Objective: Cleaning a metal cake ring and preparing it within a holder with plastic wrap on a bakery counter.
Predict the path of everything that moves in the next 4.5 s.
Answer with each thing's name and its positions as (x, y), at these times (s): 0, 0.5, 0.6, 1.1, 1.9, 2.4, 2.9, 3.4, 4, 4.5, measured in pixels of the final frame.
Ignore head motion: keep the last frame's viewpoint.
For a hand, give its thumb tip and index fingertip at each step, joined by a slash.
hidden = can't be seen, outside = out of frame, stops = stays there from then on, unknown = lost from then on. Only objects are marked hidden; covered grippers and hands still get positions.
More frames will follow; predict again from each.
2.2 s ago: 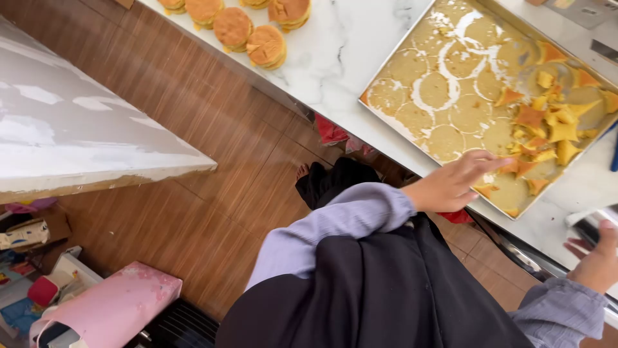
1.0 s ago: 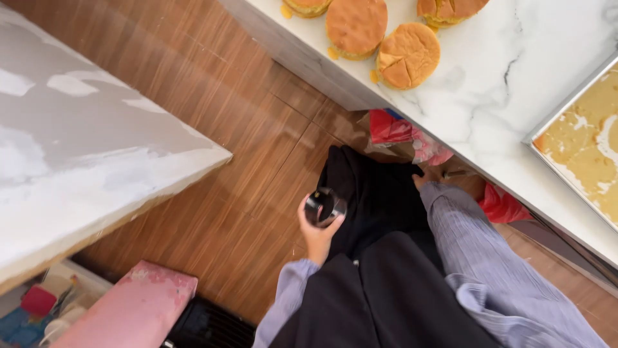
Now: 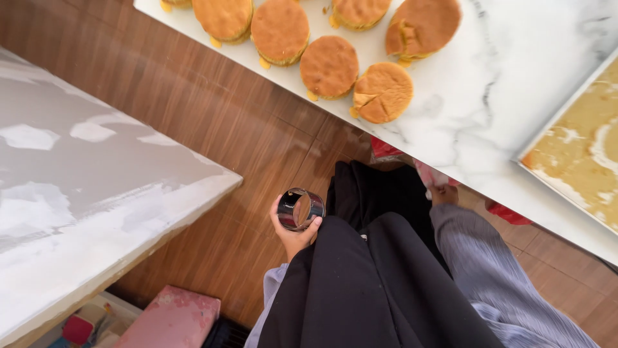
metal cake ring: (299, 210) (459, 237) (541, 233) outside outside outside outside outside (617, 185) outside
white wiping tissue: hidden (507, 243) (541, 259) outside outside outside outside outside outside (605, 196)
left hand: (318, 218)/(279, 196) (479, 279)/(444, 193) (553, 282)/(533, 182) outside outside outside outside outside outside outside
right hand: (424, 187)/(432, 188) (532, 264)/(517, 253) (572, 290)/(556, 276) outside outside outside outside outside outside outside

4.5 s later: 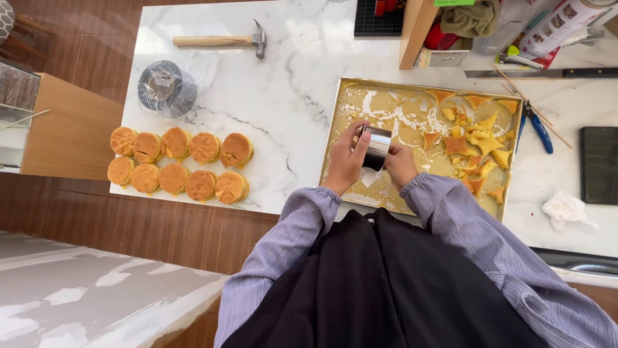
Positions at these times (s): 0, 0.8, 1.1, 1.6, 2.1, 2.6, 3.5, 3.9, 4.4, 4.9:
metal cake ring: (373, 148) (388, 134) (407, 131) (423, 160) (392, 140) (394, 148) (396, 154) (399, 170) (411, 176) (403, 192)
white wiping tissue: (373, 175) (422, 140) (435, 143) (440, 139) (439, 139) (404, 185) (563, 196) (555, 184) (555, 198) (555, 198)
left hand: (367, 134)/(367, 125) (381, 119)/(388, 108) (404, 121)/(409, 111) (418, 156)/(420, 124) (369, 125)/(392, 125) (386, 135)/(394, 121) (383, 136)/(394, 139) (388, 155)/(395, 154) (412, 170)/(403, 154) (411, 185)/(402, 163)
right hand: (376, 150)/(371, 144) (419, 127)/(425, 126) (435, 145)/(443, 131) (436, 139)/(441, 136) (439, 146)/(451, 142) (398, 177)/(395, 173) (525, 207)/(562, 188) (539, 188)/(563, 169) (540, 322)/(542, 210) unknown

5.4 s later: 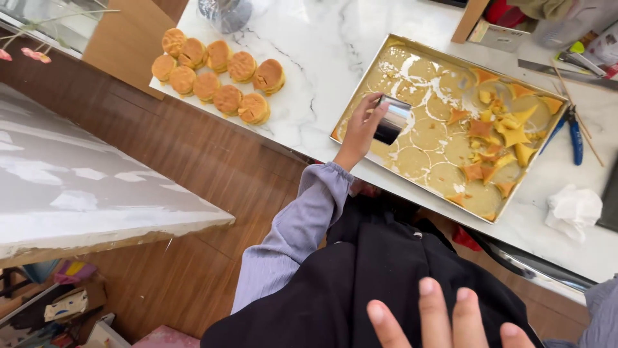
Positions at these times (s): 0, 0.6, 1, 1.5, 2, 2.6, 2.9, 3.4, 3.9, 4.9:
metal cake ring: (388, 120) (393, 116) (408, 134) (505, 187) (547, 203) (571, 218) (527, 184) (560, 171) (560, 157) (498, 132)
baking tray with cake scraps: (449, 126) (449, 126) (449, 126) (438, 133) (469, 135) (522, 145) (528, 143) stops
plastic-wrapped round ring holder: (225, 12) (225, 12) (225, 12) (225, 12) (225, 12) (225, 12) (225, 12) (225, 12) (225, 12) (242, 15)
left hand: (385, 105)/(386, 94) (397, 106)/(389, 91) (406, 123)/(399, 103) (341, 122)/(341, 116) (362, 136)/(364, 129) (422, 135)/(425, 125) (438, 144)/(442, 141) (448, 163)/(468, 168) (347, 60)/(354, 56) (252, 12)/(246, 13)
right hand: (392, 322)/(372, 290) (417, 173)/(427, 121) (393, 156)/(417, 108) (494, 187)/(520, 180) (547, 202)/(567, 199) (553, 222)/(607, 209) (543, 195)/(532, 166) (594, 188)/(542, 153) (594, 177)/(550, 147) (515, 143)/(496, 130)

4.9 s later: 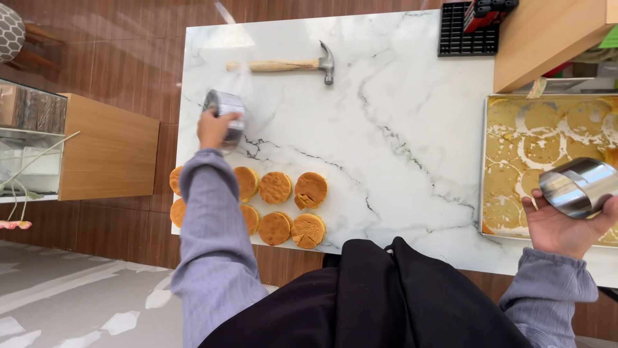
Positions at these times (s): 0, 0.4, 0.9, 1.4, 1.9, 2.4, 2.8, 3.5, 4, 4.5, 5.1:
metal cake ring: (579, 188) (584, 178) (581, 212) (550, 210) (471, 160) (492, 152) (482, 159) (500, 160) (507, 184) (497, 187) (509, 180)
plastic-wrapped round ring holder: (224, 118) (295, 116) (434, 171) (441, 174) (460, 183) stops
left hand: (237, 114)/(227, 112) (296, 117)/(292, 105) (430, 200)/(416, 177) (401, 197)/(422, 185) (444, 213)/(463, 198) (432, 230)/(439, 229) (400, 202)/(390, 204) (433, 217)/(436, 207) (433, 211)/(426, 192) (393, 206)/(410, 197) (406, 208)/(415, 194)
right hand: (617, 207)/(568, 179) outside/(580, 167) outside/(573, 191) (573, 223)/(544, 190) (487, 162)/(472, 146) (516, 151)/(478, 147) (505, 161)/(466, 152) (520, 166)/(495, 146) (530, 194)/(501, 170) (524, 195)/(491, 172) (533, 191)/(507, 167)

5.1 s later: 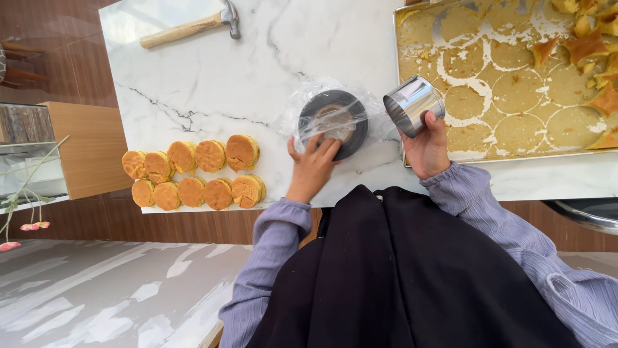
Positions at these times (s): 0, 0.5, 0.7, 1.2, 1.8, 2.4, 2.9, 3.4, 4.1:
metal cake ring: (413, 105) (414, 106) (418, 106) (412, 106) (403, 107) (327, 112) (396, 121) (331, 109) (332, 110)
left hand: (333, 156)/(336, 140) (355, 151)/(346, 128) (322, 147)/(336, 129) (342, 147)/(337, 126) (358, 136)/(360, 123) (286, 143)/(276, 131) (331, 140)/(332, 125) (327, 141)/(319, 96) (328, 121)/(311, 92)
right hand: (431, 113)/(415, 92) (430, 113)/(413, 95) (433, 113)/(415, 93) (426, 114)/(407, 96) (414, 117)/(405, 97) (327, 143)/(331, 85) (399, 135)/(396, 105) (323, 123)/(346, 88) (358, 135)/(365, 117)

